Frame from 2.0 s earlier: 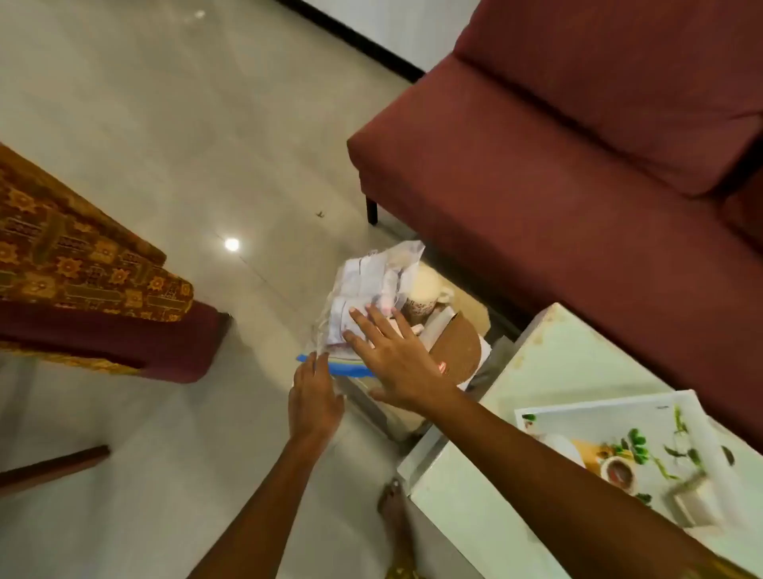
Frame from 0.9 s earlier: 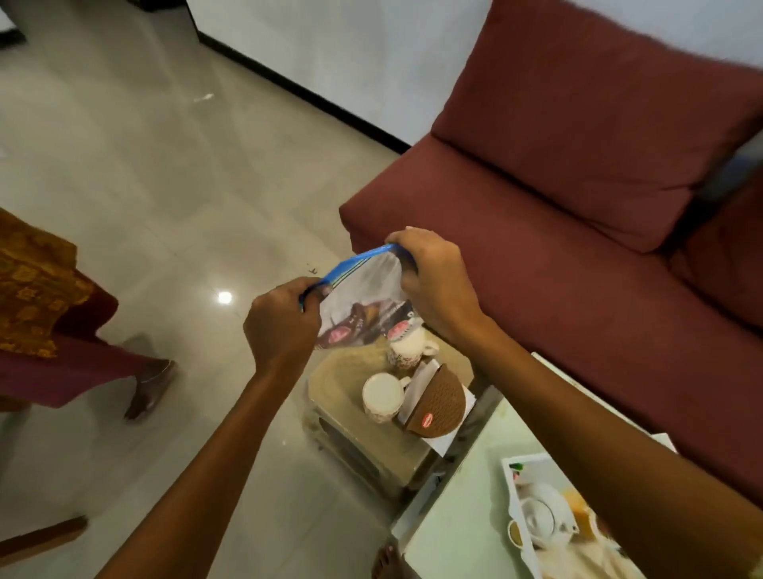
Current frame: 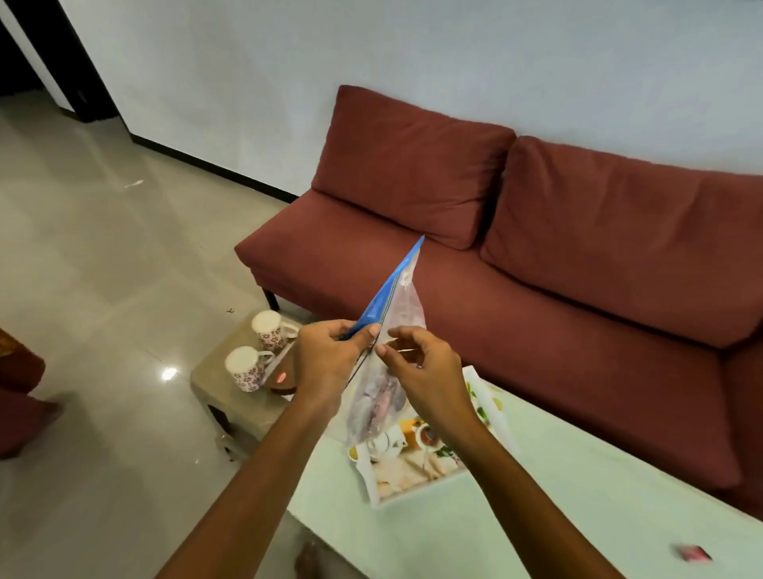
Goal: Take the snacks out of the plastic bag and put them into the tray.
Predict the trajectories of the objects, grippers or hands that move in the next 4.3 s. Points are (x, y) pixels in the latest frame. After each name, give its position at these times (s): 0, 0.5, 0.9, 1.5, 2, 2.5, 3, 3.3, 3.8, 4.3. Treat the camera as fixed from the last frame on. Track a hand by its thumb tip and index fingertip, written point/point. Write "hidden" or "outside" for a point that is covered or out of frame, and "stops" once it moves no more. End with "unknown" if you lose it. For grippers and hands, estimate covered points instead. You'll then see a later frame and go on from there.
clear zip bag with blue seal: (387, 352) (500, 442) (502, 460) (528, 433) (543, 439) (544, 473) (574, 483) (607, 507) (600, 550) (511, 512)
left hand: (379, 322)/(374, 326) (529, 414)/(513, 408) (545, 429)/(531, 432) (516, 395)/(508, 408) (474, 376)/(464, 391) (525, 387)/(503, 413) (541, 394)/(520, 424) (576, 405)/(544, 425) (558, 422)/(549, 452) (468, 393)/(450, 410)
right hand: (376, 342)/(383, 330) (491, 443)/(504, 399) (530, 431)/(517, 431) (588, 407)/(576, 411) (670, 427)/(667, 428) (613, 392)/(616, 407) (678, 417)/(700, 402) (532, 492)/(519, 461) (495, 494)/(486, 460) (492, 449)/(481, 425)

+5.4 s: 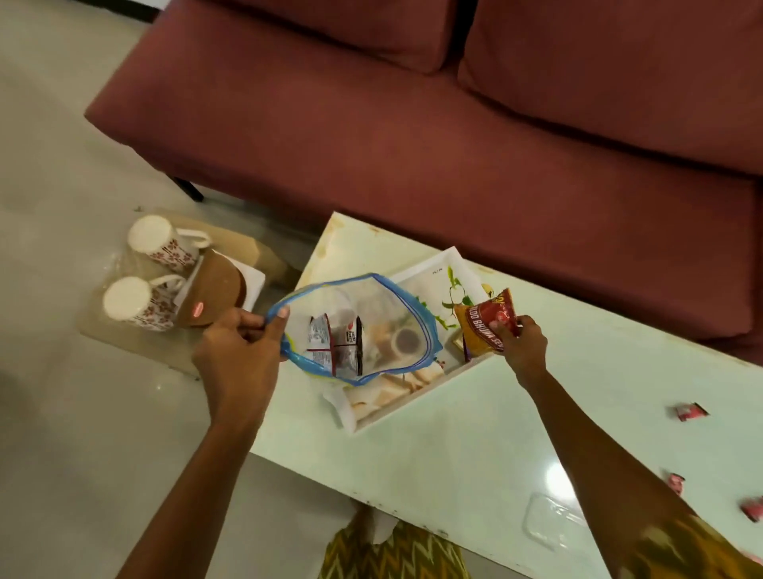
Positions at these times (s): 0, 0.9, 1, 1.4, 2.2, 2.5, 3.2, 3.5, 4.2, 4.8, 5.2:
clear zip bag with blue seal: (355, 331) (404, 352) (403, 355) (465, 392) (395, 320) (402, 327) (412, 319) (443, 323) (430, 327) (360, 303) (372, 325)
red and yellow aloo bhujia packet: hidden hidden hidden hidden (522, 261) (481, 271) (474, 275) stops
salted peanuts packet: (337, 359) (379, 375) (381, 376) (378, 363) (373, 341) (388, 341) (391, 336) (412, 346) (387, 347) (494, 262) (461, 303)
left hand: (282, 303)/(271, 323) (335, 335)/(324, 354) (347, 338)/(335, 359) (390, 355)/(379, 375) (333, 320)/(327, 340) (339, 316)/(335, 338) (350, 320)/(347, 338) (388, 318)/(377, 339) (366, 314)/(352, 339) (288, 316)/(279, 335) (300, 335)/(292, 353)
right hand: (493, 319)/(504, 325) (493, 295)/(493, 290) (445, 328)/(439, 323) (411, 399)/(404, 392) (533, 255)/(532, 254) (489, 264)/(488, 266) (489, 234)/(489, 224) (423, 345)/(395, 341) (401, 350)/(386, 331) (505, 264)/(506, 258) (465, 300)/(472, 296)

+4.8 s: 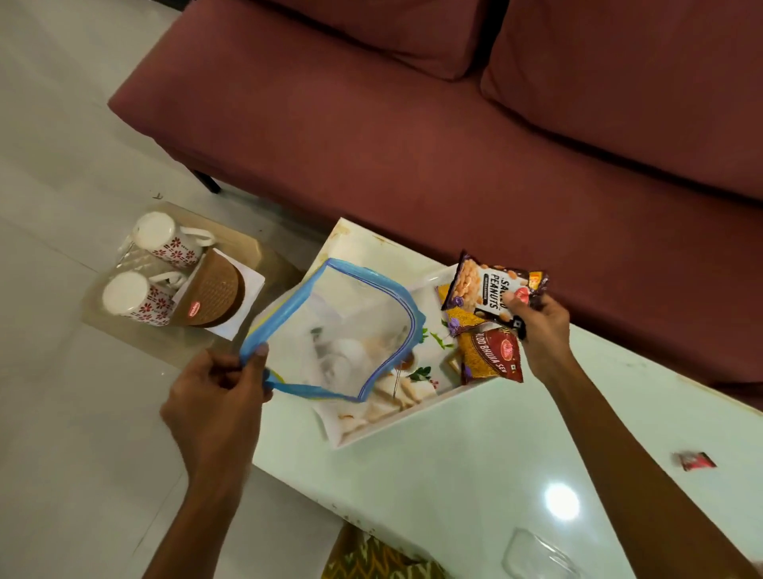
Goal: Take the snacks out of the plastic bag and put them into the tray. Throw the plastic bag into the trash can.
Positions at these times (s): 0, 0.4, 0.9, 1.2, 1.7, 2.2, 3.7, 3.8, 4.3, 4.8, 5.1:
clear zip bag with blue seal: (340, 332) (346, 354) (356, 355) (367, 358) (353, 343) (328, 383) (345, 352) (407, 398) outside outside outside
salted peanuts packet: (492, 291) (460, 325) stops
left hand: (263, 340)/(251, 360) (274, 361)/(264, 379) (286, 368)/(274, 379) (293, 365)/(280, 387) (369, 410)/(358, 372) outside/(241, 352) (308, 574)/(336, 421) outside/(395, 453) unknown
right hand: (503, 295)/(504, 289) (463, 323)/(472, 319) (465, 318)/(480, 305) (414, 367)/(462, 276) (324, 415)/(341, 315) (297, 456)/(289, 431) outside/(272, 537) unknown

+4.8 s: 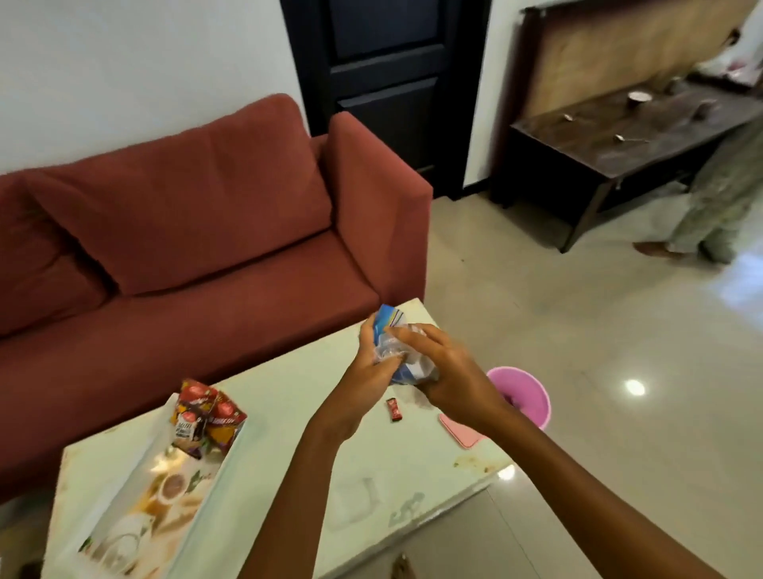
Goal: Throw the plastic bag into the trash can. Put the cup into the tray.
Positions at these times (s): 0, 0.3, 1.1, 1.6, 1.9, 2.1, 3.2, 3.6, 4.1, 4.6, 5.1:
clear zip bag with blue seal: (403, 349) (480, 341) (512, 399) (501, 407) (501, 407) (501, 407) hidden hidden hidden hidden hidden
left hand: (406, 343)/(388, 304) (460, 333)/(455, 318) (497, 347)/(501, 343) (502, 324)/(503, 321) (466, 327)/(470, 320) (411, 346)/(417, 337) outside outside outside outside outside
right hand: (400, 378)/(391, 328) (485, 351)/(487, 321) (519, 406)/(526, 384) (527, 376)/(523, 374) (500, 345)/(495, 340) (458, 335)/(452, 331) outside outside outside outside outside

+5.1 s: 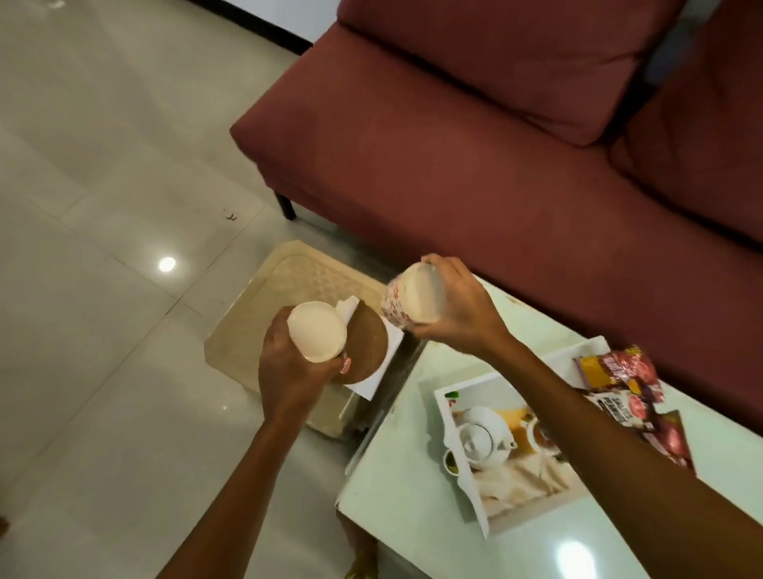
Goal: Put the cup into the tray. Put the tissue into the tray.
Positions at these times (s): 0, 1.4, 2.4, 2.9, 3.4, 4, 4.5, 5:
white mug with red flowers: (317, 332) (550, 402) stops
white mug with red flowers: (414, 296) (573, 459) stops
brown semicircular napkin holder: (364, 341) (364, 341) (361, 344) (357, 338) (404, 361) (492, 441) (488, 433) (496, 437)
stack of white tissues: (379, 362) (379, 362) (379, 362) (379, 362) (379, 362) (379, 362) (379, 362) (356, 346)
left hand: (353, 354)/(297, 306) (581, 437)/(549, 382) (417, 378)/(383, 339) (346, 356)/(330, 334) (385, 378)/(374, 357) (444, 437)/(445, 420) (428, 431)/(427, 416) (359, 405)/(358, 394)
right hand: (401, 328)/(422, 257) (576, 487)/(582, 430) (431, 394)/(448, 368) (369, 360)/(376, 357) (416, 382)/(440, 370) (502, 467)/(531, 444) (480, 444)/(505, 430) (378, 350)/(385, 362)

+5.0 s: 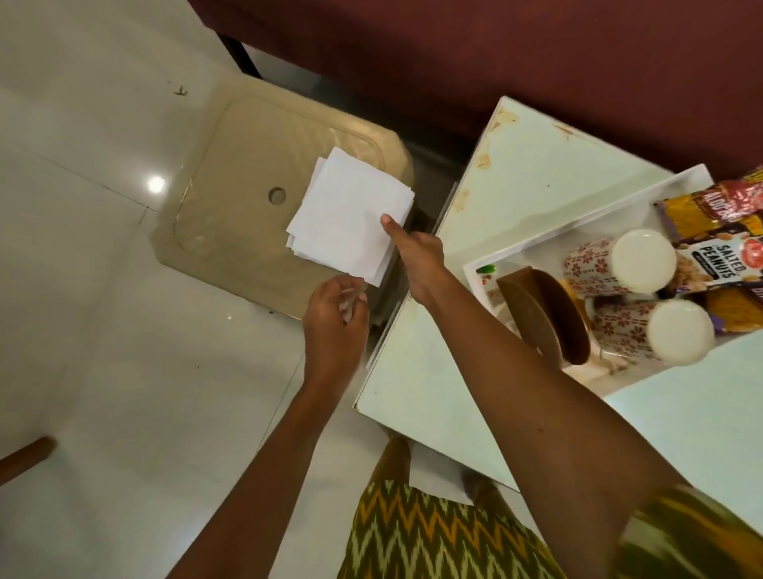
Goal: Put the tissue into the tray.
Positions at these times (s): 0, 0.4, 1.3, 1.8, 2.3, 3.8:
stack of white tissues: (351, 216) (354, 220) (501, 326) (542, 351) (554, 358) (544, 327)
left hand: (360, 289)/(358, 275) (331, 282)/(333, 267) (462, 318)/(465, 298) (486, 312)/(510, 314) (497, 318)/(522, 321) (524, 308)/(544, 293)
right hand: (380, 217)/(393, 236) (369, 231)/(384, 227) (546, 344)/(546, 312) (616, 391)/(639, 380) (600, 406)/(649, 332) (581, 379)/(583, 369)

